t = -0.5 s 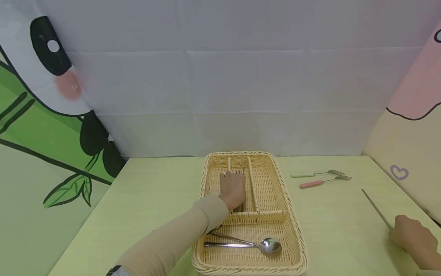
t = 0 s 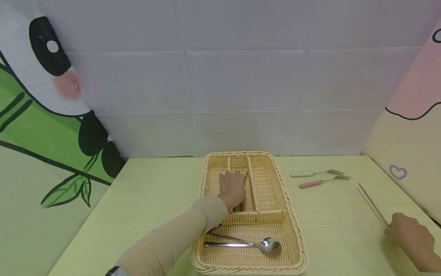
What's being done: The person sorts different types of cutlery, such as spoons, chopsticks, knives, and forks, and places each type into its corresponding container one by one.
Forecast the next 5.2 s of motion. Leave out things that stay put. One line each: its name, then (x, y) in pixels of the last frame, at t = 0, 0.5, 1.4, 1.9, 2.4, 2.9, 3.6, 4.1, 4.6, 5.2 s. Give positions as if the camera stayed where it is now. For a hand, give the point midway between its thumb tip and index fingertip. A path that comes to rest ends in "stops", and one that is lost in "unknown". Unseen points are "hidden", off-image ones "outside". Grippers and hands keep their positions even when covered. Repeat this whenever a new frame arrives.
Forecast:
green-handled metal chopstick: hidden (369, 204) (347, 197) (330, 193) (314, 193) (302, 192) (293, 195) (294, 195) (291, 192) (285, 189)
left hand: (235, 187) (237, 186) (247, 181) (256, 182) (270, 187) (277, 186) (281, 187) (281, 186) (280, 184) (272, 175)

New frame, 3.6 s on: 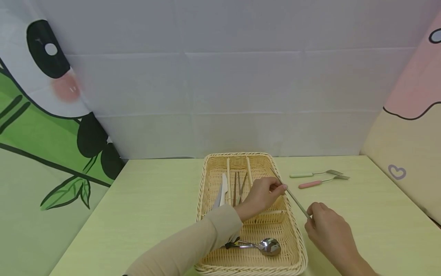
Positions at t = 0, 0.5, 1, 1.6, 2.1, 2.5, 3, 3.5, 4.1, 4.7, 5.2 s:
green-handled metal chopstick: (292, 196) (293, 196) (290, 193) (284, 191) (269, 177) (257, 174) (244, 174) (241, 181) (242, 186) (244, 188) (244, 189)
left hand: (280, 188) (280, 188) (279, 185) (271, 176) (258, 164) (247, 160) (236, 159) (234, 169) (235, 178) (237, 185) (238, 189)
right hand: (303, 218) (300, 219) (296, 215) (296, 212) (303, 207) (309, 203) (313, 199) (314, 195) (304, 189) (300, 185) (299, 189)

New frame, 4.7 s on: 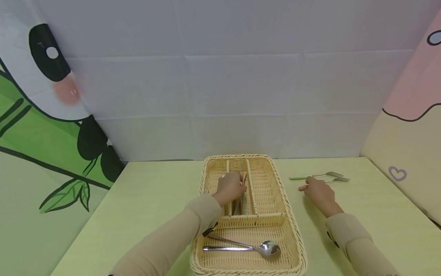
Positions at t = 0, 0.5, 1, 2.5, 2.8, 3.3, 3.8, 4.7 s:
pink-handled fork: (324, 183) (325, 185) (327, 187) (333, 189) (335, 189) (337, 191) (337, 187) (312, 176)
left hand: (237, 187) (238, 191) (238, 191) (240, 192) (241, 190) (240, 186) (240, 182) (249, 178)
right hand: (300, 187) (299, 191) (300, 192) (312, 200) (314, 199) (318, 199) (320, 196) (299, 194)

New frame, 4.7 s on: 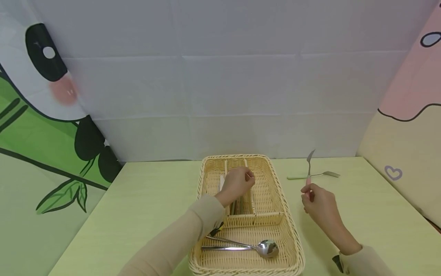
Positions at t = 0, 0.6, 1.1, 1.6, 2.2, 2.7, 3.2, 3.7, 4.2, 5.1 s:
pink-handled fork: (309, 176) (290, 176) (278, 179) (272, 181) (267, 179) (262, 175) (255, 174) (254, 181) (254, 185) (256, 188)
left hand: (247, 178) (257, 177) (263, 175) (266, 176) (261, 172) (255, 166) (249, 165) (249, 173) (249, 178) (250, 186)
right hand: (296, 193) (282, 201) (274, 207) (271, 208) (268, 209) (269, 208) (281, 198) (288, 191) (290, 188) (292, 183)

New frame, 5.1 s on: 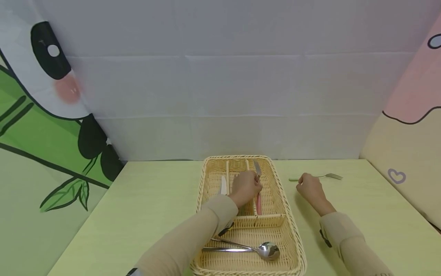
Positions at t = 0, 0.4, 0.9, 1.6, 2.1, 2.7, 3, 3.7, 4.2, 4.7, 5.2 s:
green-handled fork: (316, 177) (316, 177) (315, 177) (317, 181) (317, 182) (318, 182) (318, 183) (318, 184) (318, 184) (314, 176) (300, 175)
left hand: (252, 187) (254, 187) (252, 183) (252, 192) (252, 194) (254, 192) (253, 191) (252, 185) (249, 180) (250, 176) (253, 173)
right hand: (294, 185) (293, 179) (288, 179) (289, 185) (295, 187) (301, 189) (302, 192) (307, 193) (310, 194) (304, 185) (292, 188)

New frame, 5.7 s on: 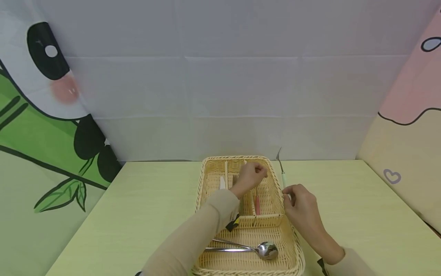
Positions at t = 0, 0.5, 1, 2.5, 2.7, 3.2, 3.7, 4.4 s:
green-handled fork: (283, 174) (275, 178) (269, 179) (262, 184) (262, 186) (262, 189) (263, 191) (264, 194)
left hand: (260, 171) (263, 169) (261, 170) (257, 174) (257, 176) (254, 185) (253, 187) (253, 179)
right hand: (278, 195) (270, 201) (268, 202) (277, 209) stops

